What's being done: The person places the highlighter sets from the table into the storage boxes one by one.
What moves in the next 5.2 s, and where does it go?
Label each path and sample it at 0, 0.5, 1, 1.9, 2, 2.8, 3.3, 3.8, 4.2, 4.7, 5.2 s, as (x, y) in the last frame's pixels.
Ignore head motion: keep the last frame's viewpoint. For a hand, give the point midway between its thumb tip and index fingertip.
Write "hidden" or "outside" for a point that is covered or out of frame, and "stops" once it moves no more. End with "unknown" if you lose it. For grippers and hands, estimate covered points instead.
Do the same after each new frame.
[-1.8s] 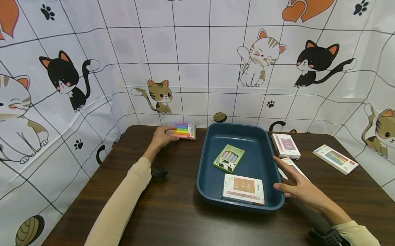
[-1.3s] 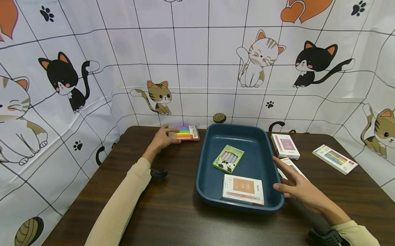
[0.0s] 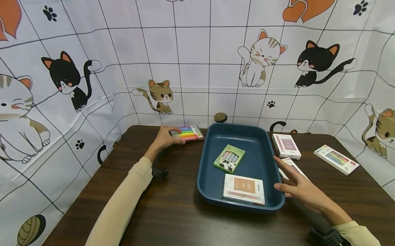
clear pack of neon rainbow highlighters: (188, 133) (184, 131) (186, 123) (218, 121) (221, 124) (235, 141) (237, 151) (240, 156) (243, 162) stops
left hand: (181, 137) (179, 133) (180, 125) (210, 125) (212, 127) (227, 143) (230, 151) (234, 154) (235, 152) (237, 152) (238, 154)

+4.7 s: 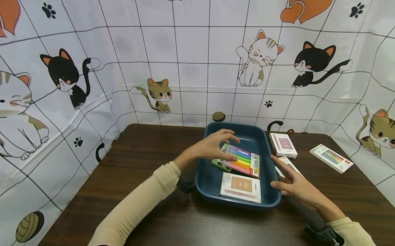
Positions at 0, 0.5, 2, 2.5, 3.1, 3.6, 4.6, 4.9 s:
left hand: (234, 151) (236, 153) (200, 145) stops

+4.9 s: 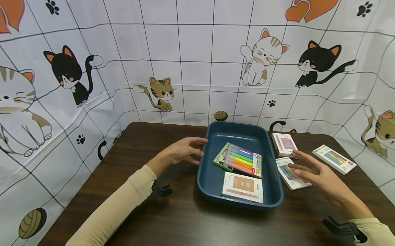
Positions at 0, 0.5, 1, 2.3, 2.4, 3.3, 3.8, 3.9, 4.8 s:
right hand: (291, 160) (292, 162) (293, 162) (290, 168) (289, 168) (283, 174) (287, 175) (288, 175) (293, 177)

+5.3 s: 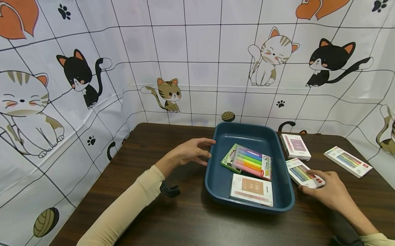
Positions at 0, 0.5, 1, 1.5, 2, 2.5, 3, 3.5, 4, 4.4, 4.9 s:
white box of multicolored pastel highlighters: (305, 174) (305, 173) (305, 168) (308, 163) (303, 155) (288, 156) (268, 163) (250, 172) (244, 176) (239, 184) (238, 185)
right hand: (301, 178) (303, 177) (305, 173) (311, 169) (305, 162) (290, 160) (271, 169) (255, 176) (248, 180) (247, 182) (253, 174)

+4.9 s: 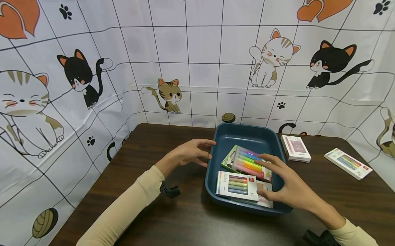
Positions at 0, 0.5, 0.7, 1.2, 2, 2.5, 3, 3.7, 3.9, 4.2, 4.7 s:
right hand: (253, 175) (289, 145) (303, 140) (305, 140) (297, 145) (298, 147) (295, 150) (292, 151) (291, 151) (291, 151) (295, 150)

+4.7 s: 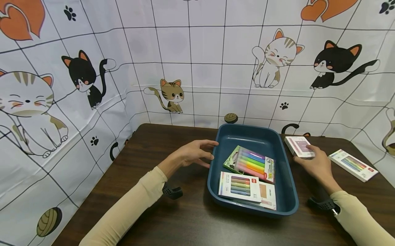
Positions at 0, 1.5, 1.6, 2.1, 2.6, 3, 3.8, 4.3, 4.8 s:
white and mauve highlighter box: (300, 147) (301, 142) (300, 141) (288, 137) (277, 136) (267, 138) (253, 148) (251, 153) (246, 164)
right hand: (298, 151) (299, 146) (298, 145) (288, 142) (278, 141) (269, 143) (259, 153) stops

